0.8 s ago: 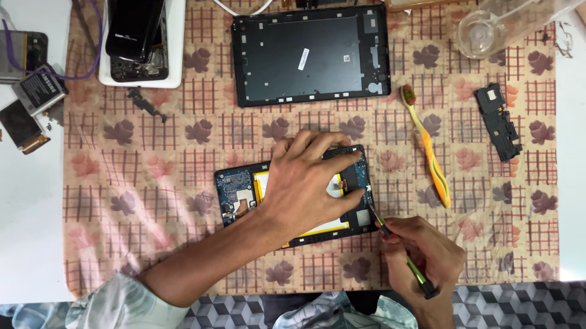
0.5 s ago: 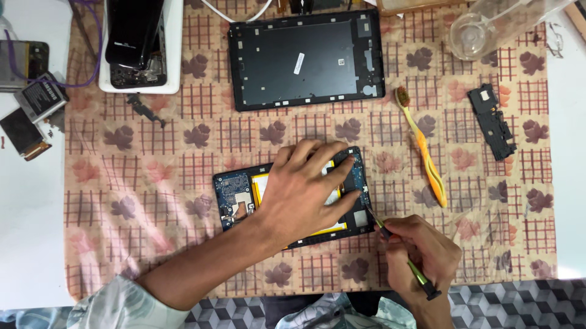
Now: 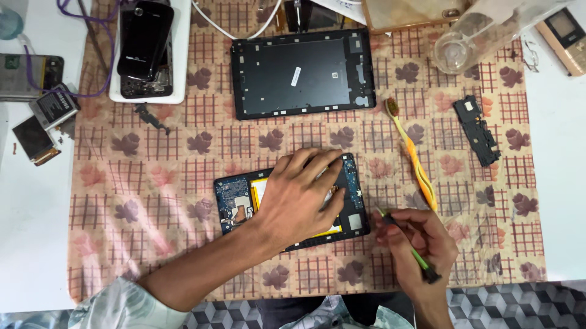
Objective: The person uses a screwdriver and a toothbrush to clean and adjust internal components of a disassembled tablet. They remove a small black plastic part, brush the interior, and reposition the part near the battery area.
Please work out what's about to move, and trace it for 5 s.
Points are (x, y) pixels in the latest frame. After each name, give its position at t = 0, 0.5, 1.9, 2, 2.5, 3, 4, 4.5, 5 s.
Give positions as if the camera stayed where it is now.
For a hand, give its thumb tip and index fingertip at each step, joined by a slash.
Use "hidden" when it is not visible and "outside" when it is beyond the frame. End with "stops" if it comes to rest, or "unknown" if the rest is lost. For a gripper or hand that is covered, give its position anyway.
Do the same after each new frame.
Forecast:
green and black screwdriver: (409, 246) (390, 252) (371, 256) (370, 258) (366, 257) (365, 263) (360, 243) (365, 237) (370, 249)
small blue circuit board: (353, 183) (353, 183) (353, 183) (353, 183) (353, 183) (353, 183) (353, 183) (350, 178) (350, 197)
right hand: (394, 227)/(394, 214) (377, 235)/(378, 222) (363, 238)/(370, 233) (362, 238)/(367, 231) (358, 241)/(360, 227) (358, 241)/(359, 230) (356, 255)/(345, 235) (351, 253)/(345, 226) (345, 239)/(355, 220)

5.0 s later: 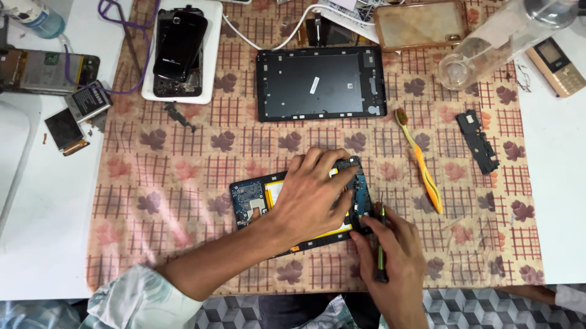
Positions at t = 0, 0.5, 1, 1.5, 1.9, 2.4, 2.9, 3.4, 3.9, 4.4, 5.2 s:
green and black screwdriver: (381, 243) (387, 232) (389, 235) (395, 240) (386, 238) (379, 235) (428, 239) (417, 229) (410, 234) (407, 227) (386, 221)
small blue circuit board: (362, 195) (363, 187) (365, 176) (358, 182) stops
left hand: (344, 196)/(352, 170) (353, 202)/(352, 175) (349, 194)/(351, 170) (354, 199)/(358, 168) (354, 197)/(347, 171) (356, 200)/(349, 169) (356, 196)/(351, 168) (355, 195)/(350, 167) (355, 198)/(348, 166) (352, 190)/(350, 162) (355, 188)/(354, 164)
right hand: (357, 234)/(367, 215) (368, 220)/(374, 207) (369, 219)/(370, 208) (373, 220)/(376, 215) (371, 214)/(376, 211) (364, 219)/(369, 212) (400, 217)/(404, 209) (389, 218)/(389, 209) (380, 216)/(382, 206) (380, 211)/(382, 201) (376, 210)/(377, 188)

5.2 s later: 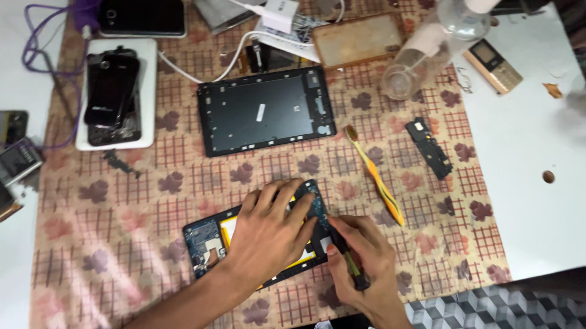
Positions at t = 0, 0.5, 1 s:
right hand: (335, 244)/(332, 220) (345, 241)/(334, 217) (345, 236)/(340, 220)

